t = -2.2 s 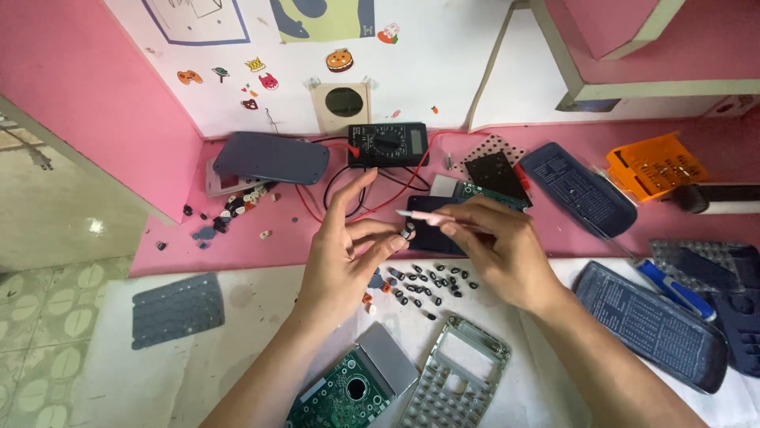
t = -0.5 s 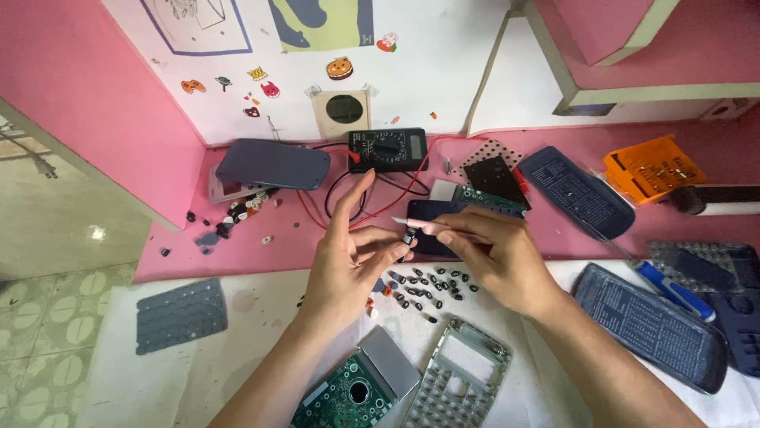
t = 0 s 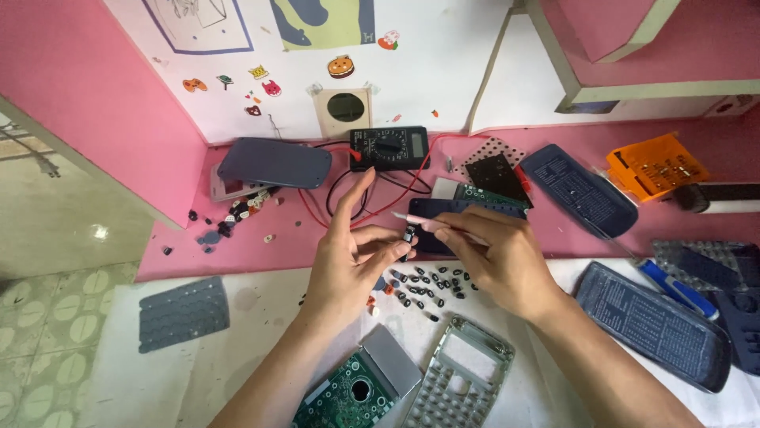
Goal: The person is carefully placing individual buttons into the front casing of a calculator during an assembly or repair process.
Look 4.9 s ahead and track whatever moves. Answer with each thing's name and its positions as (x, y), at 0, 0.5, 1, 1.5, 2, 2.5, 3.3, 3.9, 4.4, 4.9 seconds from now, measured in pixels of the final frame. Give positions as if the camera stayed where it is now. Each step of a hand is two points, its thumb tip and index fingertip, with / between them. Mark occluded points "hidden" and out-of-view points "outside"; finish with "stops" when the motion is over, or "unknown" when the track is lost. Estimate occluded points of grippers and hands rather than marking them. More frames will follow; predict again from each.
pink craft knife: (433, 225) (436, 224) (435, 224) (429, 232) (427, 231) (429, 225) (437, 232) (432, 229) (420, 251) (427, 234)
black AAA battery: (408, 235) (406, 235) (386, 225) (394, 226) (395, 229) (396, 225) (397, 229) (394, 229) stops
left hand: (401, 247)/(367, 175) (400, 247)/(365, 175) (384, 229)/(385, 205) (391, 236)/(389, 218) (391, 229)/(389, 224) (387, 225)/(388, 230) (386, 224)/(386, 241) (384, 221)/(381, 243) (388, 231)/(383, 218) (387, 227)/(383, 215)
right hand: (440, 228)/(431, 224) (443, 231)/(433, 225) (443, 243)/(437, 229) (431, 247)/(427, 233) (432, 248)/(427, 235) (438, 245)/(434, 230) (445, 251)/(439, 236) (440, 245)/(436, 233) (422, 267)/(424, 249) (434, 251)/(430, 243)

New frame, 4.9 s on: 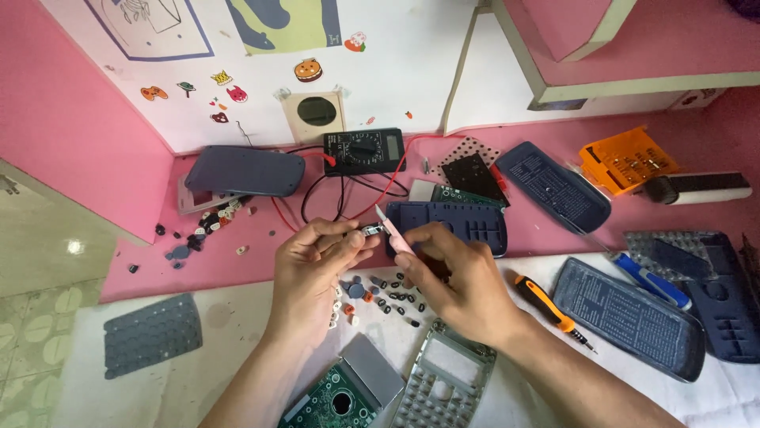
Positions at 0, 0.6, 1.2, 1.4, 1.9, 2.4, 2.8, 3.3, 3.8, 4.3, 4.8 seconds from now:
left hand: (359, 235)/(356, 222) (361, 234)/(357, 224) (361, 233)/(359, 224) (363, 235)/(360, 225) (359, 233)/(358, 225) (359, 232)/(359, 223) (363, 236)/(360, 226) (361, 234)/(361, 226) (357, 231)/(359, 238) (354, 231)/(355, 243) (348, 226)/(348, 242)

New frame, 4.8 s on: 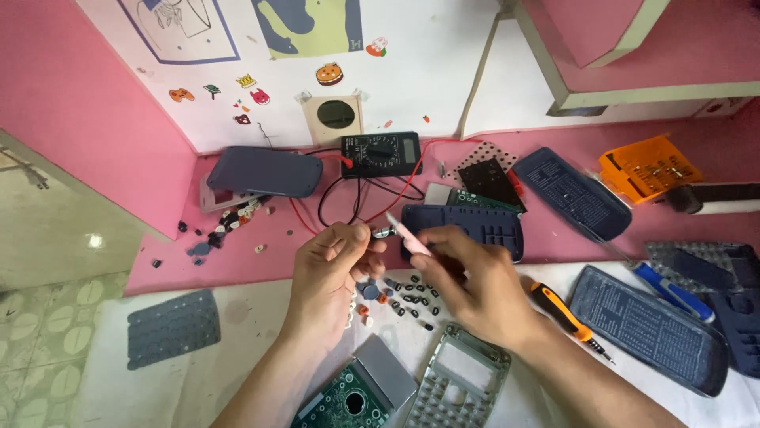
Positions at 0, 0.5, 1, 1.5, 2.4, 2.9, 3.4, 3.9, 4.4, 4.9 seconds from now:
pink craft knife: (414, 245) (413, 244) (416, 244) (454, 202) (447, 211) (448, 215) (450, 215) (474, 192) (455, 225) (432, 253)
black AAA battery: (379, 234) (385, 240) (386, 238) (345, 222) (314, 349) (313, 362) (313, 362) hidden hidden hidden
grey rubber keypad membrane: (173, 327) (173, 327) (173, 327) (173, 327) (173, 327) (175, 329) (180, 337) (398, 292) (400, 254) (398, 260)
left hand: (364, 230)/(363, 246) (371, 239)/(373, 249) (378, 240)/(376, 247) (357, 230)/(345, 216) (314, 363)/(303, 340) (183, 331)/(185, 292) (193, 323)/(194, 314) (373, 291)/(376, 274) (371, 218)/(395, 214) (378, 229)/(394, 229)
right hand: (420, 263)/(418, 249) (417, 265)/(412, 253) (421, 265)/(410, 253) (456, 217)/(450, 213) (447, 230)/(448, 225) (448, 232)/(449, 229) (449, 234)/(450, 225) (479, 207)/(476, 206) (456, 233)/(452, 221) (433, 250)/(429, 245)

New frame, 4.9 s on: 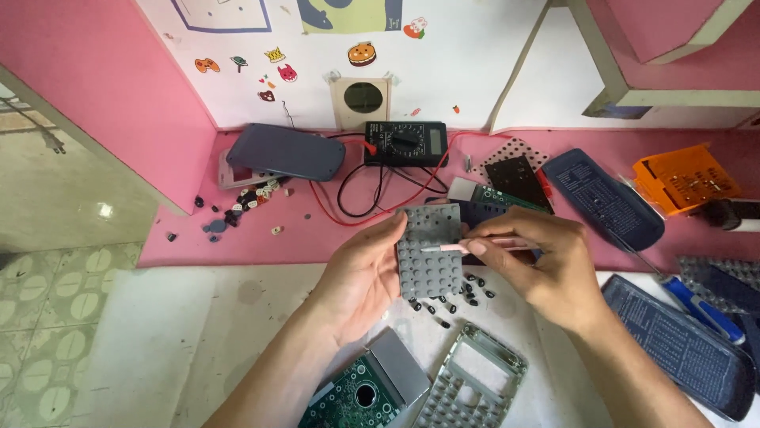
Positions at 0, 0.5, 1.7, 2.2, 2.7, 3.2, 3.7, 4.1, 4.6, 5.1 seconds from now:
pink craft knife: (465, 247) (465, 246) (472, 233) (467, 240) (472, 244) (487, 237) stops
grey rubber keypad membrane: (429, 251) (434, 250) (436, 250) (437, 253) (436, 252) (438, 250) (440, 254) (440, 252) (445, 257) (449, 259)
left hand: (411, 217)/(425, 218) (426, 201)/(420, 228) (428, 219)/(430, 240) (427, 220)/(423, 247) (423, 221)/(427, 243) (412, 232)/(429, 235) (415, 231)/(435, 237) (417, 232)/(436, 236) (420, 236)/(448, 248) (422, 242)/(453, 235)
right hand: (466, 244)/(463, 239) (464, 250)/(475, 239) (473, 238)/(483, 229) (466, 243)/(476, 235) (473, 251)/(483, 238) (491, 240)/(500, 224) (484, 243)/(497, 228) (485, 245)/(496, 228) (487, 243)/(502, 224) (486, 243)/(501, 223)

